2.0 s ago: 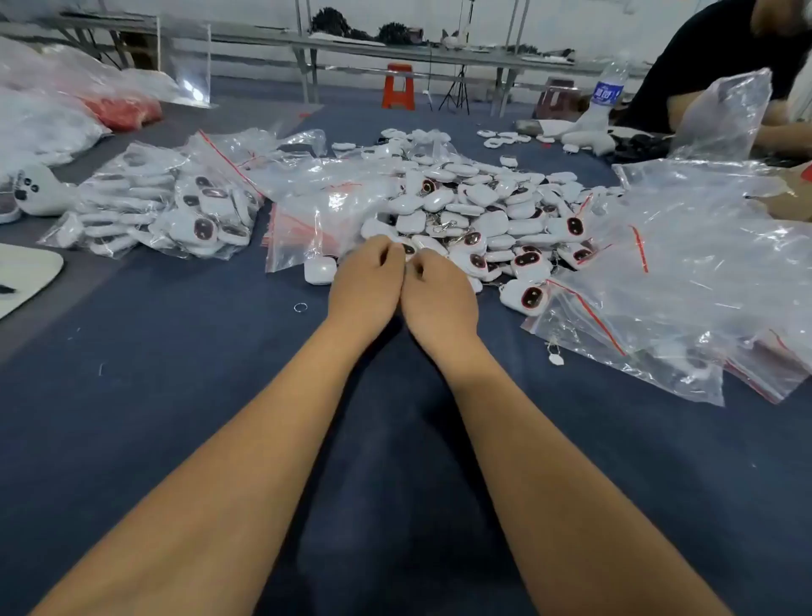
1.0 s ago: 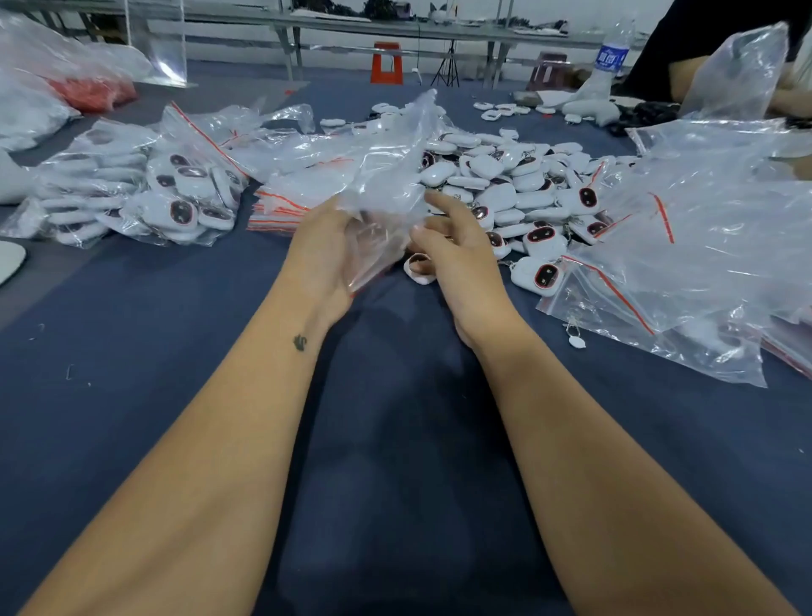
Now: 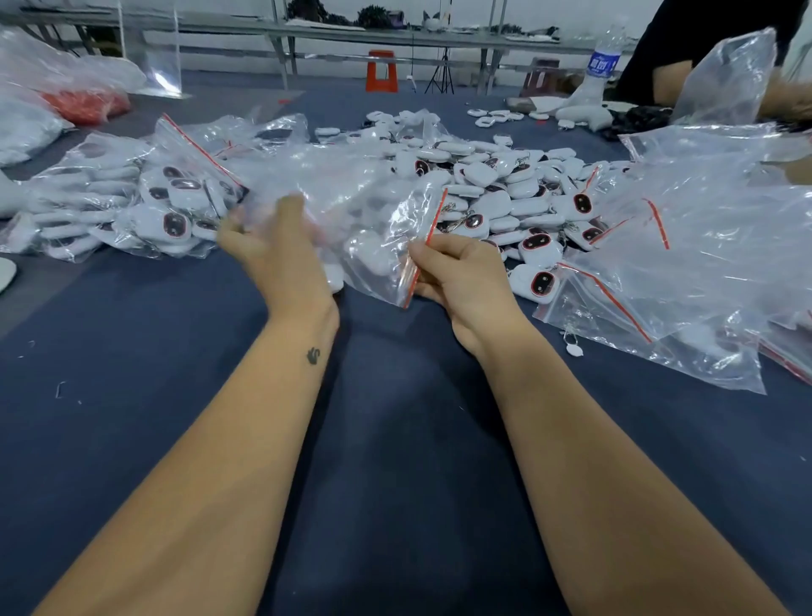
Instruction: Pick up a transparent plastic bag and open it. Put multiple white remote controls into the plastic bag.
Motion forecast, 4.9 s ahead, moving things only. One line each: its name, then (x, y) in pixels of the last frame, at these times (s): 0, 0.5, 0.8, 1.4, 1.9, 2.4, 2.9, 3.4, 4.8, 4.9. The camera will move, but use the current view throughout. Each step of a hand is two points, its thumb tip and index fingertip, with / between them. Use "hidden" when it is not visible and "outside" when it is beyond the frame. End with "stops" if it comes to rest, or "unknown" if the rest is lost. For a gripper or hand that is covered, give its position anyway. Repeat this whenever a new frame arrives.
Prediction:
transparent zip bag with red seal: (355, 226) (366, 220) (368, 216) (271, 165) (302, 206) (318, 226) (316, 234) stops
white keychain remote control: (331, 276) (331, 276) (331, 276) (331, 276) (349, 290) (415, 229) (402, 249) (387, 256) (397, 263) (398, 262)
left hand: (300, 200)/(270, 204) (437, 235)/(424, 233) (386, 225)/(404, 232) (236, 197)/(255, 172) (318, 251)/(325, 229) (361, 257)/(388, 259) (362, 251)/(384, 229) (384, 239)/(400, 243) (393, 252)/(399, 258) (394, 251)/(404, 255)
right hand: (407, 250)/(400, 253) (410, 261)/(423, 265) (401, 256)/(402, 253) (386, 246)/(376, 228) (350, 289)/(359, 297) (412, 243)/(413, 228) (399, 252)/(399, 241) (389, 260)/(388, 239) (403, 261)/(390, 241) (404, 260)/(391, 241)

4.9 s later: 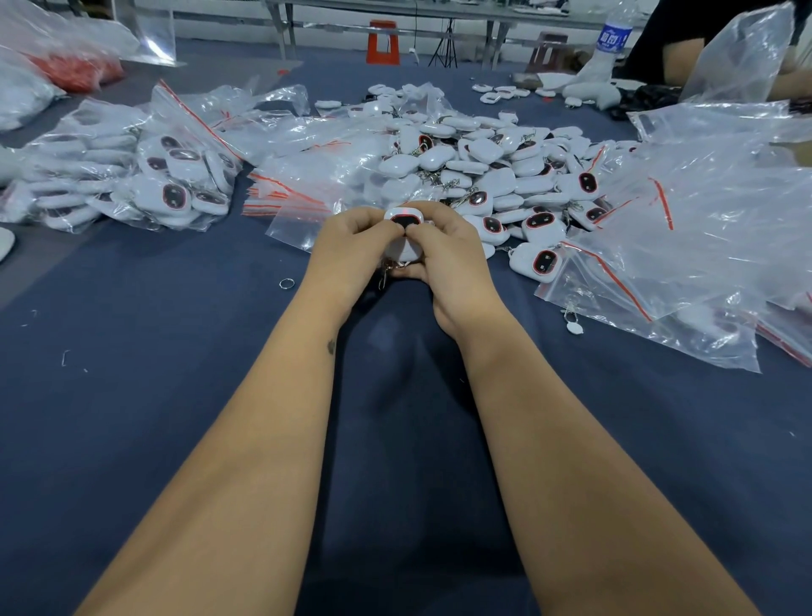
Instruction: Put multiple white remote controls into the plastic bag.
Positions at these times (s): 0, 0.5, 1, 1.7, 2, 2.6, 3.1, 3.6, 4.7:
transparent zip bag with red seal: (320, 212) (322, 210) (324, 207) (324, 224) (320, 225) (297, 212) (297, 221) (301, 226) (308, 226)
white keychain remote control: (403, 232) (403, 232) (416, 220) (413, 209) (401, 211) hidden hidden hidden hidden
white keychain remote control: hidden hidden hidden hidden hidden (420, 255) (412, 225) (405, 211) (407, 224)
left hand: (397, 226)/(407, 231) (395, 225)/(408, 224) (363, 231)/(384, 203) (385, 232)/(392, 213) (381, 199)/(392, 193) (358, 218)/(355, 177) (353, 245)/(367, 228) (370, 236)/(404, 225) (397, 224)/(407, 241)
right hand: (407, 236)/(394, 216) (407, 236)/(393, 215) (420, 222)/(411, 205) (409, 213)/(418, 205) (401, 215)/(391, 206) (435, 262)/(413, 229) (420, 232)/(419, 252) (406, 238)/(407, 212) (399, 236)/(409, 227)

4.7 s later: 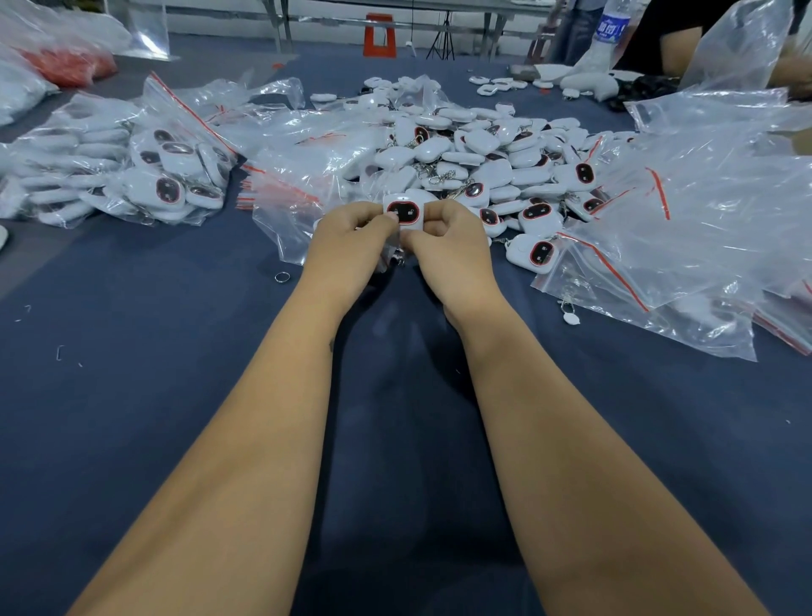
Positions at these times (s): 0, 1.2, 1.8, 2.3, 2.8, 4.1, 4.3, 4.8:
transparent zip bag with red seal: (302, 218) (303, 215) (302, 216) (303, 217) (304, 219) (333, 231) (331, 230) (324, 221)
white keychain remote control: (402, 216) (405, 229) (401, 223) (399, 225) (430, 197) (425, 215) hidden hidden
left hand: (392, 216)/(402, 232) (402, 219)/(398, 244) (394, 219)/(399, 222) (390, 222)/(393, 229) (389, 244)/(393, 202) (390, 212)/(404, 186) (407, 220)/(420, 200) (351, 210)/(367, 180)
right hand: (394, 228)/(405, 219) (409, 224)/(402, 227) (407, 222)/(395, 212) (407, 230)/(392, 217) (437, 202)/(441, 197) (393, 225)/(431, 202) (406, 237)/(408, 239) (398, 234)/(398, 195)

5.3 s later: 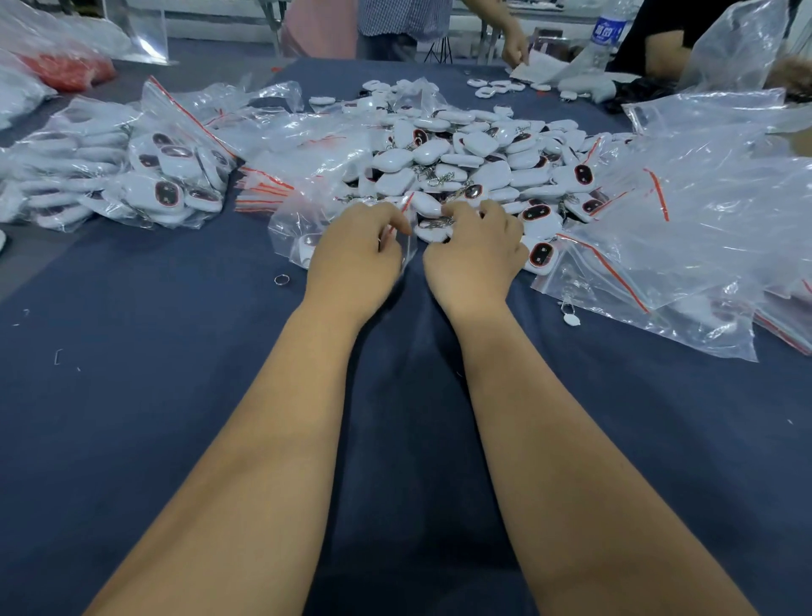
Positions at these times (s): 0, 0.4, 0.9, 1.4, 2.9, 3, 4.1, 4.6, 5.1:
transparent zip bag with red seal: (317, 229) (287, 231) (292, 231) (304, 238) stops
white keychain remote control: (434, 230) (440, 216) (453, 198) (405, 219) (405, 218) (407, 219) (455, 206) (416, 218) (404, 227)
left hand: (384, 235)/(411, 233) (364, 238)/(362, 201) (378, 242)/(376, 208) (396, 221)/(399, 243) (406, 219)/(418, 218) (409, 220)/(421, 220) (398, 218)/(420, 227) (386, 206)/(397, 191) (392, 213)/(407, 217)
right hand: (448, 251)/(443, 210) (459, 241)/(456, 182) (451, 195)/(445, 172) (416, 236)/(396, 203) (408, 240)/(408, 209) (408, 239)/(409, 210) (457, 205)/(453, 194) (414, 219)/(402, 203) (406, 232)/(399, 210)

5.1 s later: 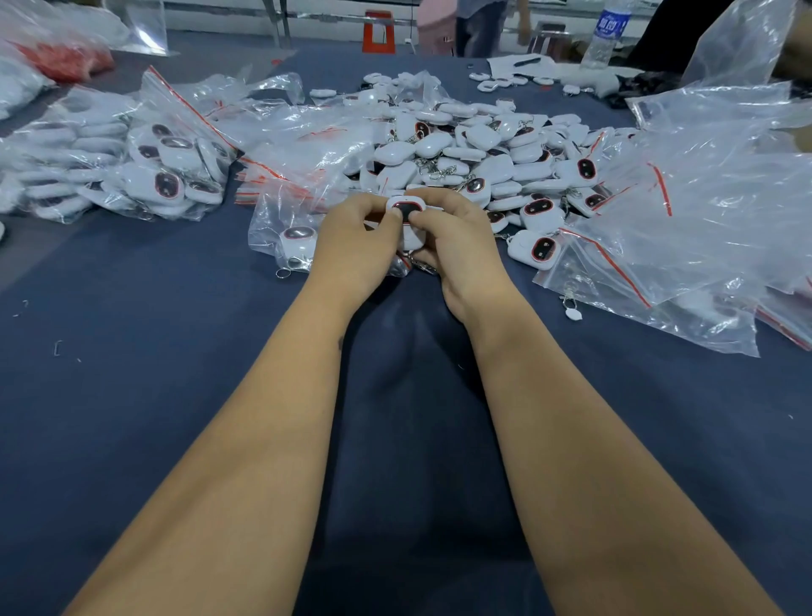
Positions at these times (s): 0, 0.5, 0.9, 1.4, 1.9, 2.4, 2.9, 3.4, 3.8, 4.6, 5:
white keychain remote control: (406, 220) (410, 214) (440, 186) (396, 208) hidden hidden hidden hidden hidden hidden hidden
white keychain remote control: hidden hidden hidden hidden hidden (466, 232) (447, 222) (437, 205) (406, 205) (400, 220) (408, 225)
left hand: (394, 206)/(409, 210) (396, 202)/(414, 198) (400, 219)/(378, 178) (369, 211)/(359, 168) (376, 199)/(379, 170) (379, 215)/(396, 205) (359, 234)/(379, 225) (368, 235)/(396, 220) (365, 233)/(391, 239) (396, 215)/(389, 234) (405, 219)/(409, 225)
right hand: (408, 225)/(401, 203) (413, 220)/(401, 201) (448, 191)/(454, 185) (396, 222)/(420, 204) (404, 236)/(391, 218) (398, 248)/(379, 259) (446, 245)/(446, 199) (416, 219)/(425, 195) (399, 224)/(404, 241) (405, 220)/(395, 216) (410, 220)/(405, 222)

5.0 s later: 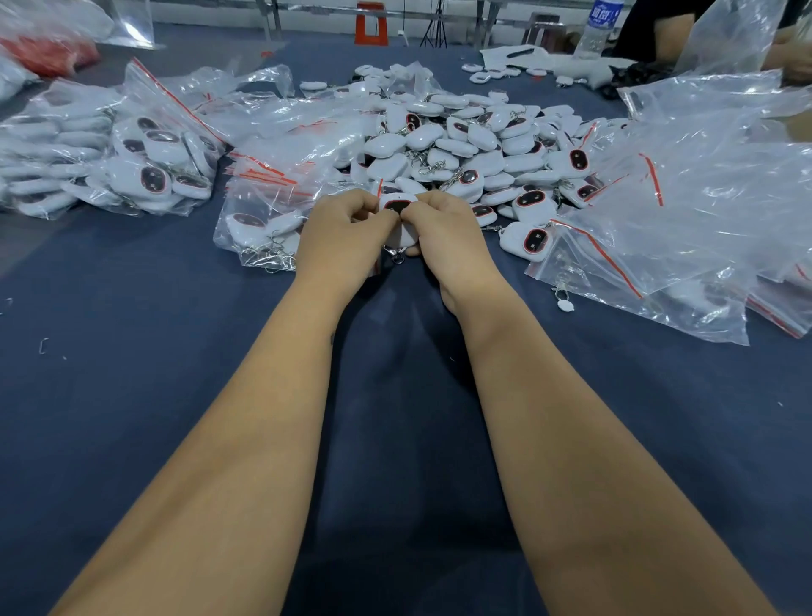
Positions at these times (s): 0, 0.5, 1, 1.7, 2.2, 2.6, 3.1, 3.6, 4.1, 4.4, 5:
white keychain remote control: (398, 217) (397, 216) (394, 215) (416, 184) hidden hidden hidden hidden hidden hidden hidden
white keychain remote control: hidden hidden hidden hidden hidden hidden hidden hidden (416, 222) (410, 210) (403, 208)
left hand: (395, 212)/(400, 218) (391, 210)/(394, 221) (388, 207)/(389, 219) (373, 225)/(365, 189) (369, 197)/(377, 167) (369, 196)/(378, 173) (345, 210)/(363, 187) (362, 213)/(381, 192) (351, 224)/(349, 187) (360, 216)/(377, 190) (370, 200)/(390, 216)
right hand: (401, 213)/(395, 214) (403, 218)/(390, 210) (399, 216)/(384, 209) (407, 200)/(423, 182) (385, 221)/(372, 209) (379, 244)/(368, 256) (387, 247)/(350, 252) (402, 235)/(373, 237) (422, 237)/(426, 199) (427, 186)/(426, 227) (401, 225)/(403, 196)

